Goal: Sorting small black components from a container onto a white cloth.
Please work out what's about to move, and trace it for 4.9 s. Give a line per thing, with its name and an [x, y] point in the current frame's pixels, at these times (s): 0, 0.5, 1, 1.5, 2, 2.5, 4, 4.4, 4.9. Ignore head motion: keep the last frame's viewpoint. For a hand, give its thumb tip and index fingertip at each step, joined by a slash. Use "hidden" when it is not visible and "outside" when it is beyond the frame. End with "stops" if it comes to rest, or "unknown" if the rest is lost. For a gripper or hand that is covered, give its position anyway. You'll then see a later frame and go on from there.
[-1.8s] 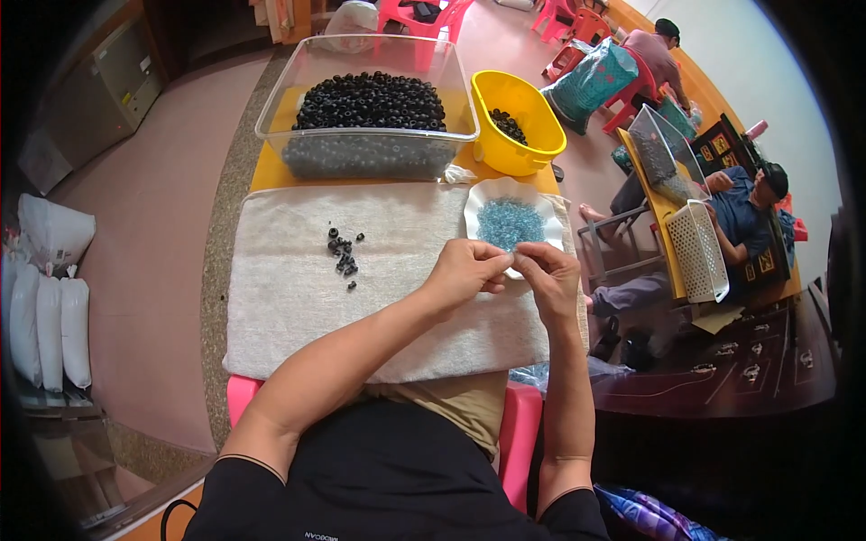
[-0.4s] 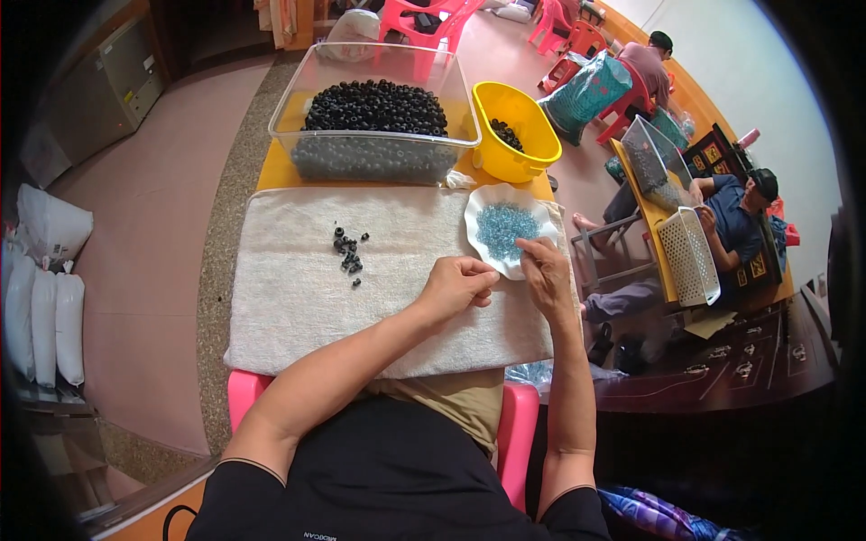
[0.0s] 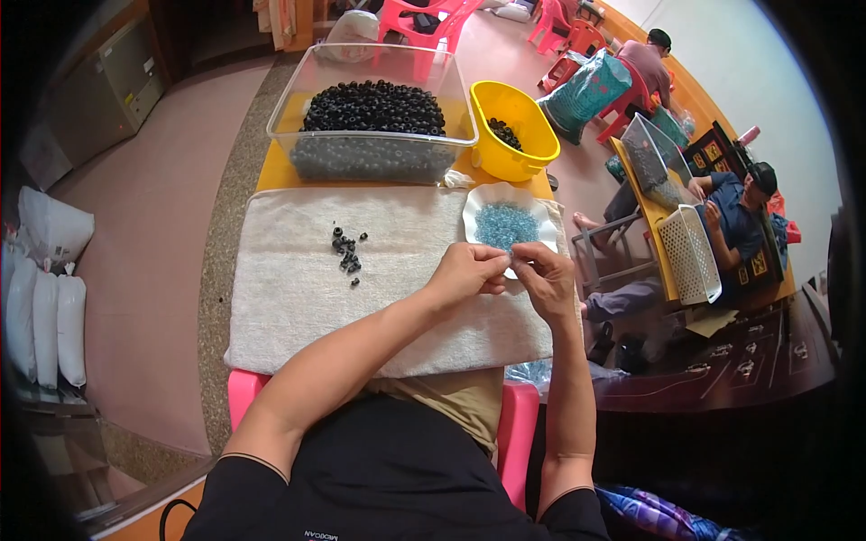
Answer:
left hand: [507, 258]/[511, 264] [513, 254]/[515, 262] [513, 254]/[514, 262] [516, 258]/[518, 260] [517, 262]/[515, 266] [516, 262]/[513, 265] [444, 336]/[445, 331] [435, 342]/[434, 337] [432, 349]/[430, 345]
right hand: [517, 260]/[513, 250] [519, 257]/[514, 247] [524, 261]/[517, 246] [521, 258]/[515, 249] [524, 261]/[522, 250] [524, 262]/[524, 254] [461, 335]/[458, 330] [445, 343]/[444, 337] [444, 352]/[439, 347]

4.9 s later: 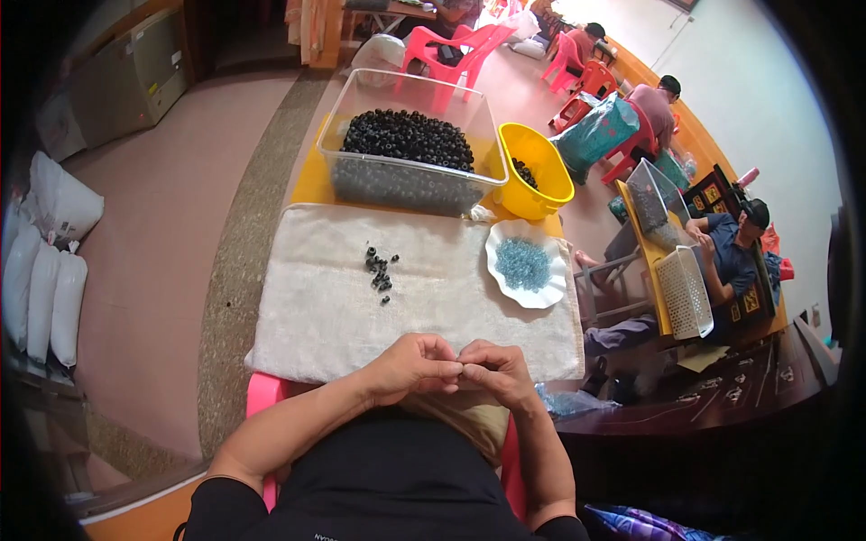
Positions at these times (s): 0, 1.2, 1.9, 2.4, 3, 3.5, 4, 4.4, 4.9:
small black plastic cap: [384, 299] hidden hidden hidden [427, 315] [419, 330] [419, 339] [417, 337] [414, 330]
left hand: [457, 364]/[453, 361] [412, 341]/[411, 336] [398, 330]/[394, 327] [399, 332]/[396, 329] [400, 334]/[399, 332] [409, 335]/[414, 329] [414, 345]/[414, 340] [414, 344]/[411, 341] [408, 336]/[406, 333]
right hand: [466, 368]/[460, 364] [398, 304]/[403, 300] [414, 314]/[409, 305] [424, 319]/[419, 308] [432, 314]/[425, 310] [423, 327]/[420, 320] stops

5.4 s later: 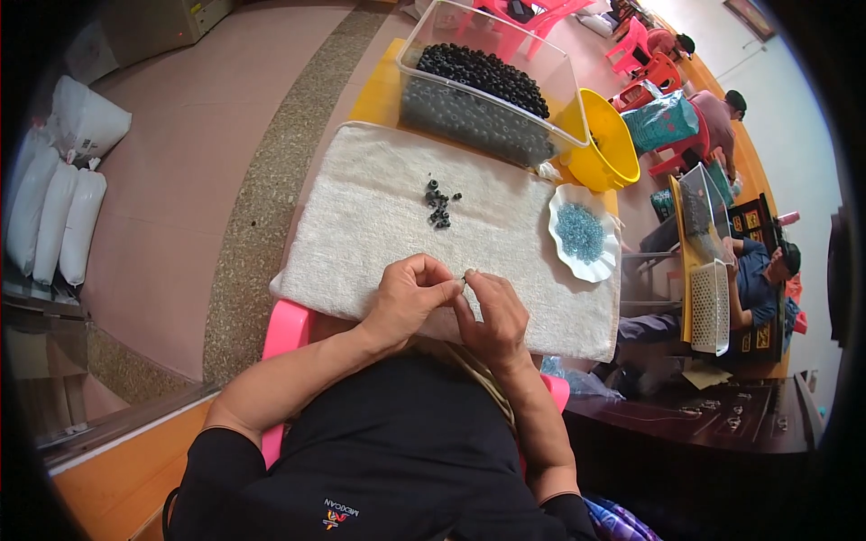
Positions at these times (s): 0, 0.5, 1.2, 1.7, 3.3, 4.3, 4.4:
round black plastic housing: [432, 196] [432, 196] [432, 196] [432, 196] [448, 254] [460, 279] [460, 279]
left hand: [457, 284]/[452, 280] [454, 286]/[449, 283] [458, 284]/[458, 279] [458, 285]/[459, 280] [441, 258]/[453, 265] [451, 276]/[454, 278] [452, 276]/[455, 281]
right hand: [460, 293]/[470, 274] [461, 292]/[464, 282] [611, 190]/[616, 180] [496, 216]/[498, 205] [455, 262]/[453, 248] [457, 295]/[462, 275] [458, 299]/[465, 278]

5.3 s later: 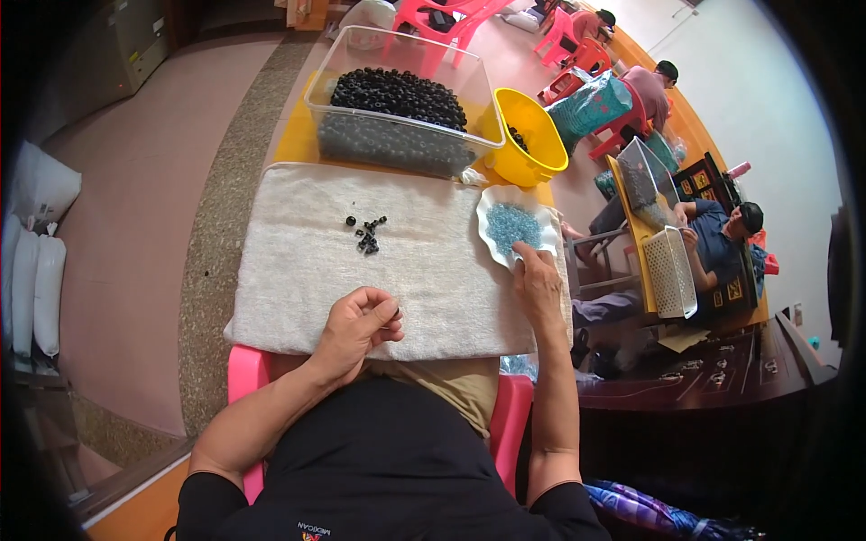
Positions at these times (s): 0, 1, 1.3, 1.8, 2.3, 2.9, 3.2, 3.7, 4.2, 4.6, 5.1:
tiny translucent blue insert: hidden hidden hidden hidden hidden hidden [505, 261] [406, 301] hidden hidden hidden
right hand: [524, 265]/[521, 246] [519, 264]/[517, 255] [520, 269]/[518, 263] [513, 279]/[515, 269] [520, 273]/[518, 268] [533, 260]/[533, 254] [504, 271]/[503, 260] [412, 315]/[407, 303] [407, 319]/[411, 306] [417, 315]/[418, 305] [419, 312]/[413, 307]

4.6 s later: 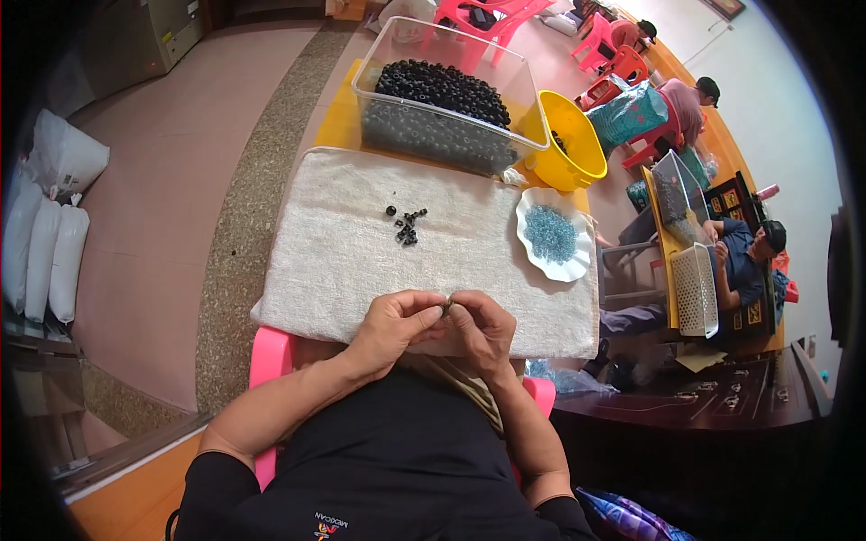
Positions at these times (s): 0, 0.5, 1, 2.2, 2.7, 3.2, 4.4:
right hand: [451, 311]/[452, 301] [453, 308]/[447, 302] [455, 308]/[450, 304] [453, 313]/[451, 306] [561, 257]/[564, 251] [452, 316]/[450, 304] [457, 313]/[453, 311]

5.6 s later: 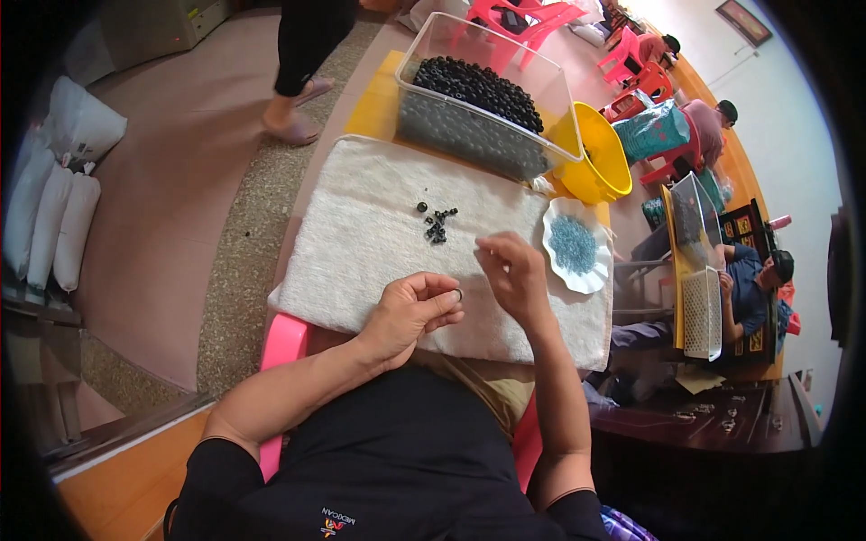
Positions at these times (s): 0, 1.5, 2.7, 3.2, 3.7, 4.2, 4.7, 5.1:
small black plastic cap: [453, 211] [474, 272] [461, 295] [459, 289] [459, 287] hidden hidden hidden
right hand: [483, 254]/[482, 245] [478, 271]/[470, 267] [464, 298]/[463, 297] [463, 299]/[470, 284] [453, 298]/[468, 277] [455, 301]/[461, 287] [583, 232]/[586, 220] [568, 197]/[572, 182]

